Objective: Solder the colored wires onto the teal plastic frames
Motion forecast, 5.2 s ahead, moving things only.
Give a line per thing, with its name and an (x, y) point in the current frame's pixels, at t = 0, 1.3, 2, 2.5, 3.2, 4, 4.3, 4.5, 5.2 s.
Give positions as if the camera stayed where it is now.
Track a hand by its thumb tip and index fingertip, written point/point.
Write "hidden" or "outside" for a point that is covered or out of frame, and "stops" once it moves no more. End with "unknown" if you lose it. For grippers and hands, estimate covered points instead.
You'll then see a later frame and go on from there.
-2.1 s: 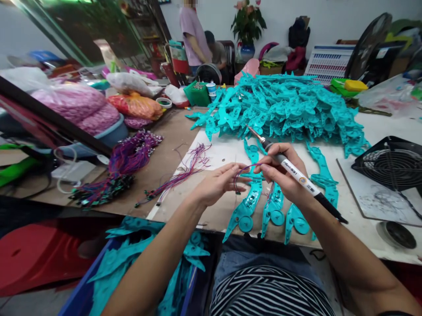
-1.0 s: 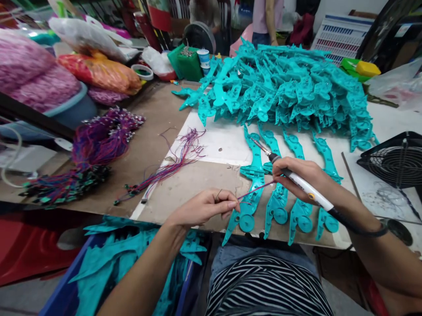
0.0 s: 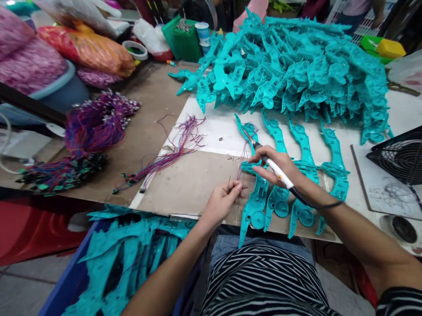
white soldering iron: (276, 169) (312, 243) (311, 243) (309, 243) (278, 204) (278, 201) (314, 230) (315, 232) (313, 236)
red and blue wire lead: (240, 167) (256, 165) (256, 166) (256, 166) (257, 165) (258, 167) (259, 163) stops
left hand: (246, 184)/(245, 191) (254, 195)/(252, 197) (253, 195)/(252, 198) (253, 196)/(252, 198) (253, 196)/(252, 198) (257, 190)/(256, 191) stops
right hand: (254, 165)/(252, 160) (285, 219)/(277, 214) (286, 218)/(278, 214) (284, 219)/(276, 216) (258, 192)/(257, 178) (263, 187)/(259, 177) (286, 205)/(282, 200) (289, 210)/(282, 207) (286, 212)/(280, 209)

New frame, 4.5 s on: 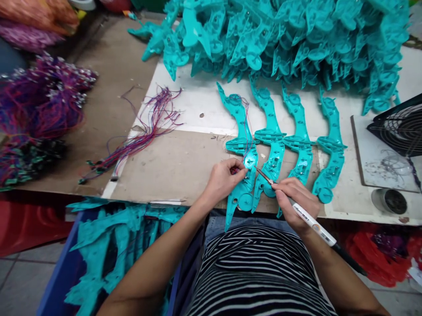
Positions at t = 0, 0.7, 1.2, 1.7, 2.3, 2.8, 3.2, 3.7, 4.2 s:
white soldering iron: (303, 214) (301, 218) (308, 210) (284, 175) (286, 185) (286, 181) stops
teal plastic frame: (243, 147) (243, 147) (243, 147) (242, 146) (229, 143) stops
red and blue wire lead: (247, 141) (247, 141) (246, 140) (245, 137) (228, 142) stops
red and blue wire lead: hidden hidden hidden hidden hidden hidden hidden (111, 136) (57, 51)
wire lead with black connector: hidden hidden hidden hidden (136, 140) (175, 154) (172, 159) stops
left hand: (245, 170)/(245, 172) (245, 170)/(245, 172) (245, 170)/(245, 173) (260, 173)/(257, 161) (126, 157)/(116, 157) (173, 181)/(177, 182) (108, 159)/(116, 161) (91, 139)/(87, 148) outside
right hand: (277, 191)/(269, 189) (274, 194)/(267, 191) (286, 191)/(280, 181) (272, 168)/(273, 152) (270, 178)/(273, 152) (270, 173)/(273, 153) stops

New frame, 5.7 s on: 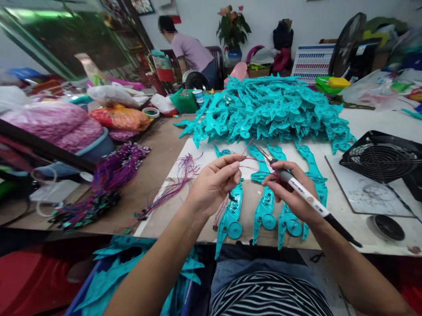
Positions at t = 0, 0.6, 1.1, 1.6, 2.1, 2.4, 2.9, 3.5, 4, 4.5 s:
white soldering iron: (302, 190) (278, 168) (284, 198) (287, 199) (284, 198) (284, 198) (316, 221) (314, 227) (315, 228) (303, 203)
red and blue wire lead: (249, 162) (265, 179) (267, 174) (269, 173) (269, 169) stops
left hand: (246, 165)/(244, 160) (267, 191)/(260, 195) (268, 191)/(262, 193) (269, 192)/(267, 191) stops
right hand: (267, 180)/(272, 164) (270, 165)/(262, 162) (268, 191)/(268, 181) (270, 191)/(271, 181) (270, 190)/(269, 180) (268, 187)/(268, 179) (294, 207)/(287, 201) (289, 208)/(282, 205) (290, 209)/(283, 205) (286, 191)/(283, 185)

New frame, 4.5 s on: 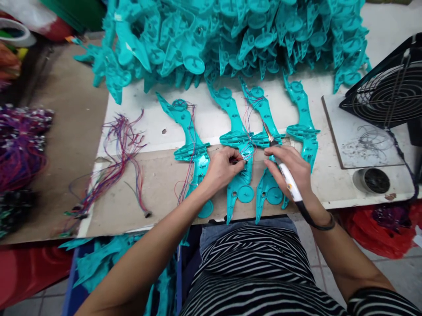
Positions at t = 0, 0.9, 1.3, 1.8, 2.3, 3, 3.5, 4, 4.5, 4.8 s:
white soldering iron: (288, 177) (265, 176) (267, 175) (296, 212) (294, 220) (296, 224) (298, 182) (288, 169) (290, 171) (278, 178)
teal plastic frame: (237, 140) (237, 140) (237, 140) (237, 140) (237, 140) (237, 140) (237, 140) (239, 140) (197, 148) (189, 151)
red and blue wire lead: (249, 127) (244, 128) (244, 129) (247, 131) (247, 132) (247, 132) (248, 130) (250, 125) (200, 132) (177, 134)
left hand: (242, 162)/(242, 163) (239, 166)/(244, 164) (240, 165)/(242, 167) (237, 170)/(237, 173) (237, 170)/(237, 173) (237, 171)/(238, 174) (237, 171)/(238, 173) (253, 171)/(240, 150) (207, 183)/(200, 159) (196, 187)/(186, 165)
right hand: (266, 161)/(262, 153) (247, 163)/(239, 156) (245, 162)/(239, 154) (265, 189)/(258, 185) (264, 196)/(255, 195) (265, 197)/(257, 196) (279, 167)/(277, 155) (275, 159)/(274, 145) (279, 159)/(276, 146) (262, 168)/(262, 151)

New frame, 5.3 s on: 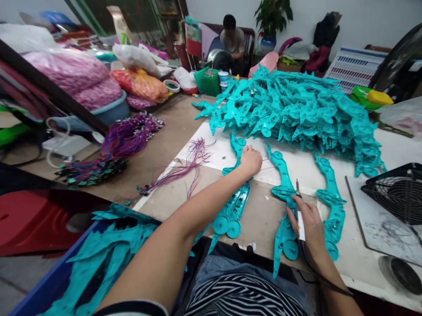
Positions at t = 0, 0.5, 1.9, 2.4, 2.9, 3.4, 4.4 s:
red and blue wire lead: hidden hidden hidden hidden (163, 159) (168, 113) hidden
wire lead with black connector: hidden hidden (176, 170) (183, 181) stops
left hand: (260, 165)/(258, 158) (262, 166)/(267, 165) (159, 173)/(158, 177) (172, 193)/(166, 195) (149, 160)/(142, 160) (155, 65)/(142, 56) unknown
right hand: (290, 208)/(291, 196) (292, 208)/(292, 196) (282, 216)/(288, 198) (282, 215)/(289, 199) (283, 214)/(289, 199) (283, 212)/(287, 199) (286, 211)/(286, 198)

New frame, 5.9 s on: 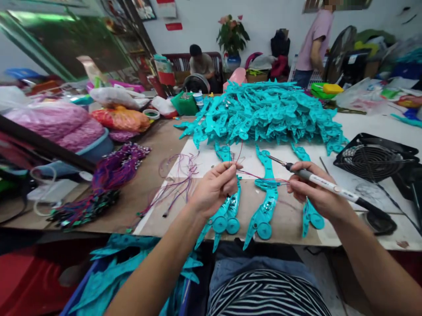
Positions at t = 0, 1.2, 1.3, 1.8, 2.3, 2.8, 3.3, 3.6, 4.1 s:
white soldering iron: (323, 183) (398, 202) (397, 203) (401, 202) (361, 231) (339, 245) (333, 249) (331, 251) (331, 253)
red and blue wire lead: (257, 177) (285, 178) (286, 178) (282, 179) (278, 178) (278, 182) stops
left hand: (239, 166)/(239, 169) (287, 198)/(274, 203) (288, 197)/(274, 202) (284, 197)/(272, 201) (279, 199)/(275, 200) (276, 207)/(275, 209) (274, 210)/(274, 213) stops
right hand: (290, 182)/(291, 170) (374, 185)/(368, 185) (373, 185)/(367, 185) (374, 185)/(369, 185) (330, 213)/(324, 206) (309, 226)/(301, 220) (304, 232)/(296, 224) stops

